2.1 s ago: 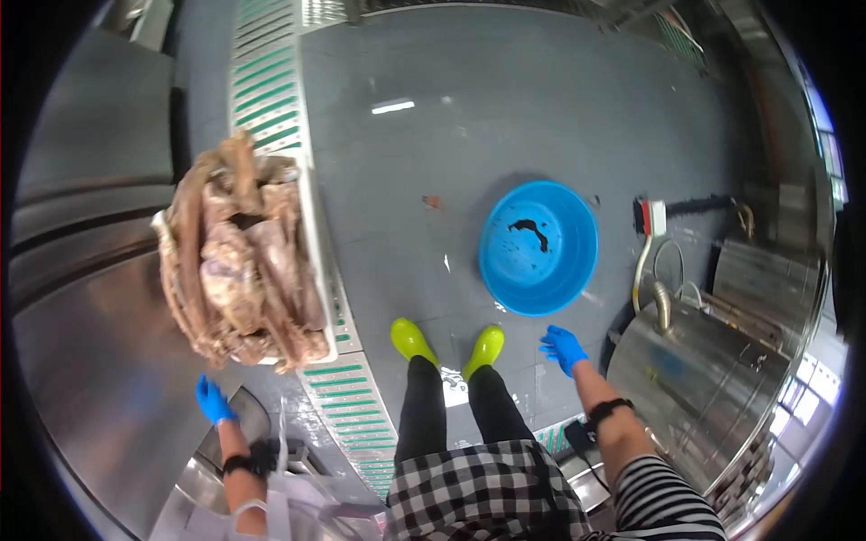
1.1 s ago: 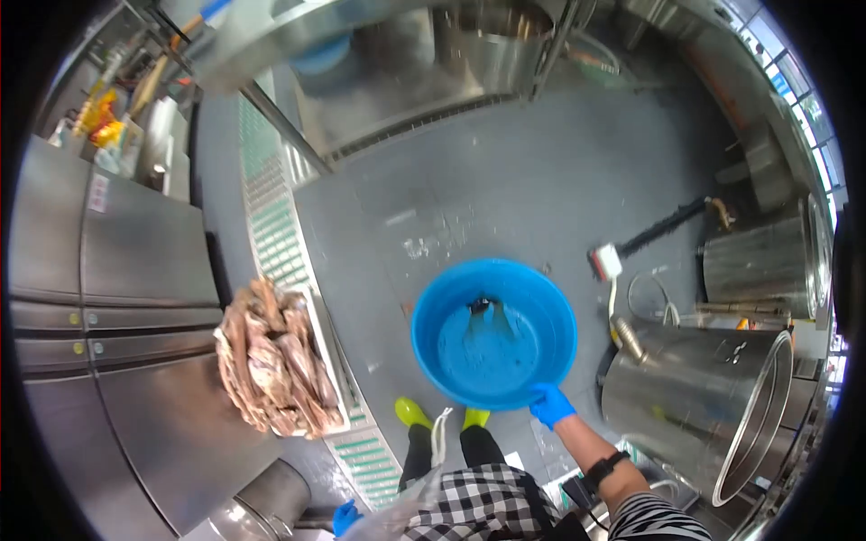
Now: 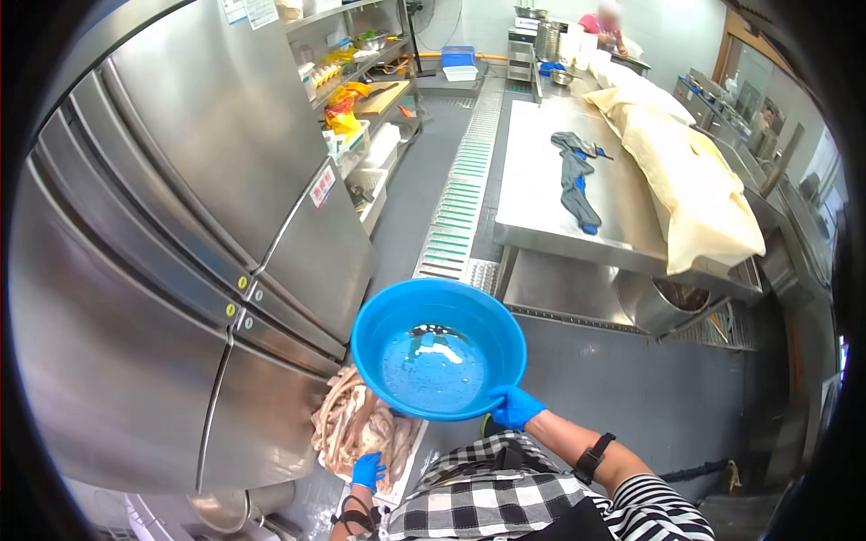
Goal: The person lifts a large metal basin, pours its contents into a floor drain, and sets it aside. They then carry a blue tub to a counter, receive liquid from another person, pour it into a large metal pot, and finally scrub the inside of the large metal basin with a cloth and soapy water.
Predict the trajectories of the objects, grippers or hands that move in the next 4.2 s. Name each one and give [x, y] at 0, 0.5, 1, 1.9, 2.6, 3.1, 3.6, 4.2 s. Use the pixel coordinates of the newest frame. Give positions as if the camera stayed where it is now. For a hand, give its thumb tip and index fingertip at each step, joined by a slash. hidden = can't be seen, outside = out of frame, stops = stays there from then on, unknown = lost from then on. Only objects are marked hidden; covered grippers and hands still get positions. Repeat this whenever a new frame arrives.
dark blue plastic basin: [438, 349] [409, 218] [428, 168] [451, 109] [463, 98] [457, 119] [455, 127] [464, 128]
left hand: [379, 457]/[379, 453] [377, 426]/[378, 428] [347, 258]/[347, 263] [386, 152]/[387, 153] [424, 117]/[424, 121] [425, 137]/[425, 141] [410, 146]/[407, 147] [421, 146]/[417, 146]
right hand: [489, 391]/[500, 392] [446, 254]/[457, 255] [449, 198]/[456, 199] [468, 129]/[471, 128] [476, 112]/[478, 112] [472, 129]/[472, 129] [470, 129]/[470, 131] [479, 129]/[479, 131]

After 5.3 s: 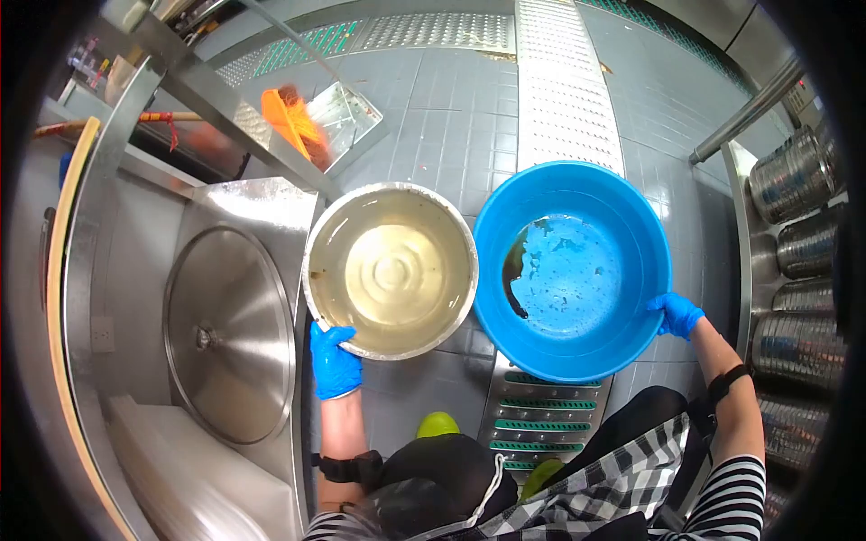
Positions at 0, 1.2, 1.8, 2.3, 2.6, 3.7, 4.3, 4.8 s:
dark blue plastic basin: [571, 272] [537, 268] [559, 270] [546, 269] [537, 271] [582, 275] hidden hidden
round metal bowl: [390, 270] [403, 276] [398, 293] [390, 298] [352, 292] [332, 226] hidden hidden
left hand: [349, 332]/[334, 303] [347, 331]/[335, 290] [353, 345]/[340, 315] [367, 348]/[353, 326] [339, 337]/[331, 321] [342, 301]/[349, 300] unknown
right hand: [649, 304]/[642, 306] [616, 291]/[611, 295] [634, 302]/[629, 305] [625, 299]/[621, 303] [618, 295]/[615, 300] [661, 334]/[654, 335] unknown

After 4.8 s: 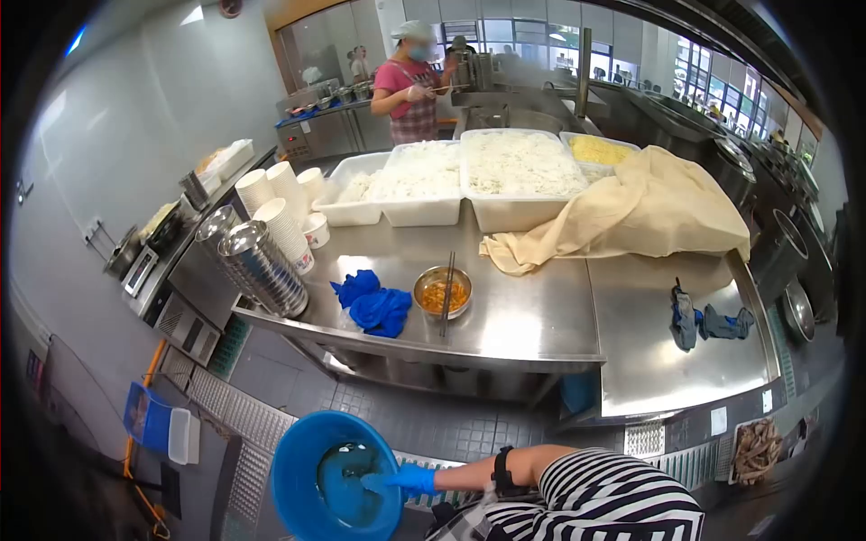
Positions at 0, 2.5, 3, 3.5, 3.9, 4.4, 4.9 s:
dark blue plastic basin: hidden hidden hidden [413, 487] [433, 495] [404, 510] [307, 526]
light blue plastic basin: [578, 392] hidden hidden [713, 477] [668, 352] [525, 305] [349, 418]

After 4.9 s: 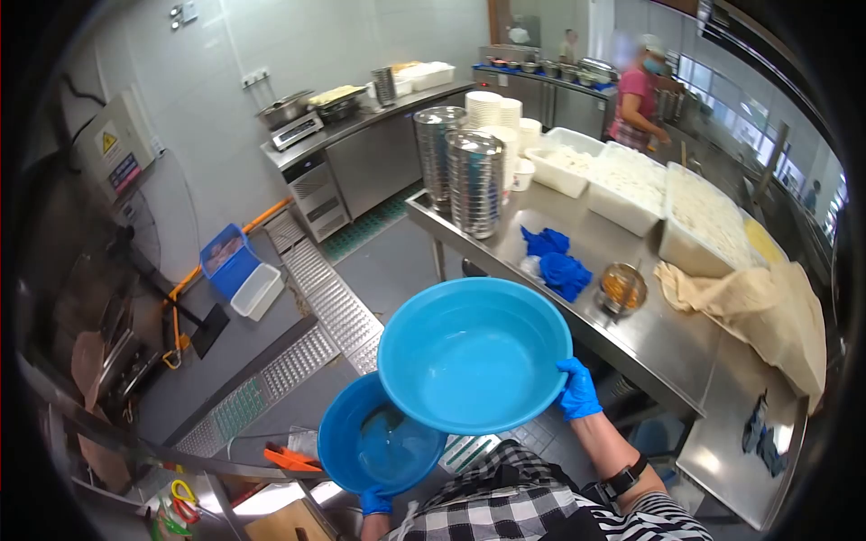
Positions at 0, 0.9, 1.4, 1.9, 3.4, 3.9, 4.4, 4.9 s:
dark blue plastic basin: [376, 438] [297, 394] [288, 297] [307, 230] [471, 193] [521, 184] stops
light blue plastic basin: [475, 356] [326, 228] [331, 192] [366, 152] [480, 198] [483, 175] [477, 99] [498, 97]
left hand: [376, 484]/[373, 479] [320, 441]/[321, 436] [289, 343]/[289, 341] [299, 267]/[303, 272] [455, 205]/[456, 208] [463, 162]/[462, 173] [455, 129]/[460, 132] [484, 119]/[486, 120]
right hand: [561, 362]/[551, 354] [382, 238]/[383, 239] [368, 196]/[369, 196] [391, 171]/[393, 172] [478, 177]/[482, 183] [475, 169]/[481, 175] [475, 130]/[479, 134] [533, 149]/[538, 152]

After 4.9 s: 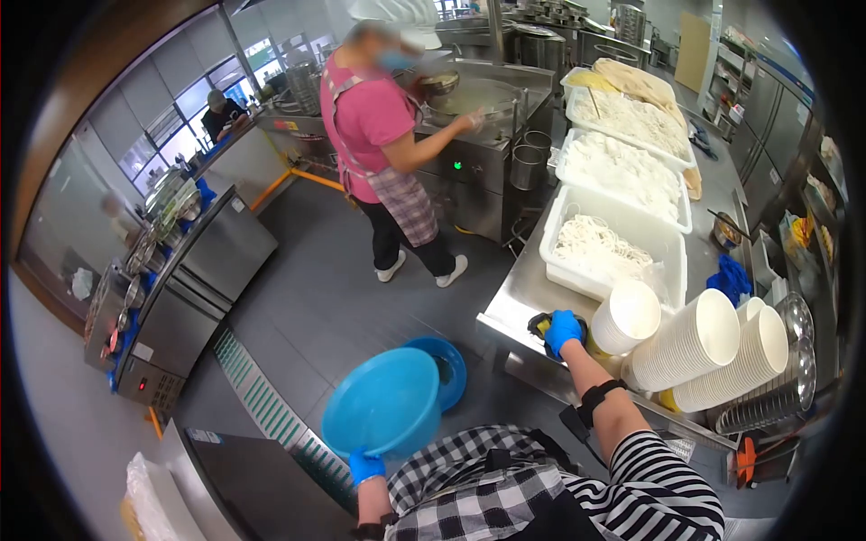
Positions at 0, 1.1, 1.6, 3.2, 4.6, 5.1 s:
light blue plastic basin: [382, 406] [379, 310] [386, 302] [365, 342] stops
left hand: [364, 445]/[360, 440] [359, 339]/[356, 340] [353, 329]/[356, 324] [352, 416]/[347, 412] [352, 430]/[350, 426] [350, 428]/[356, 428]
right hand: [549, 328]/[553, 319] [550, 334]/[555, 340] stops

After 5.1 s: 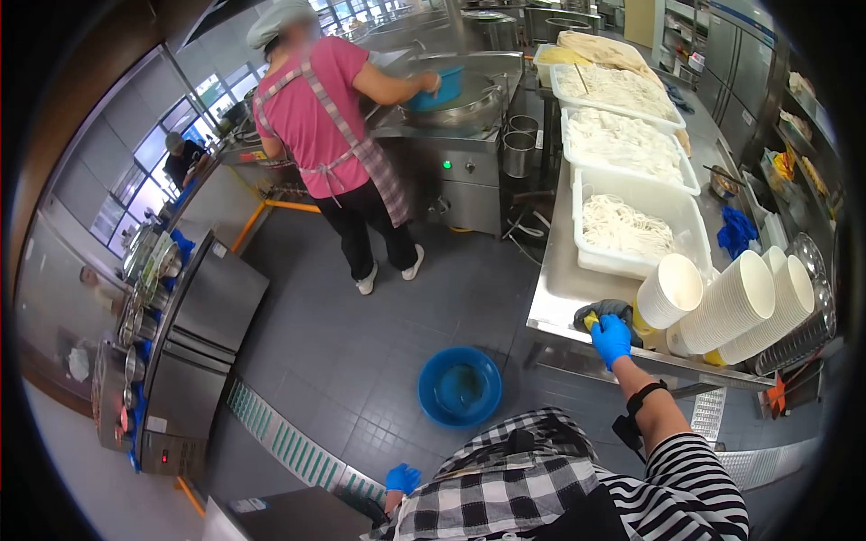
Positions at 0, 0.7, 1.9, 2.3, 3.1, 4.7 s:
left hand: [406, 464]/[411, 461] outside outside outside outside [452, 533]/[445, 532]

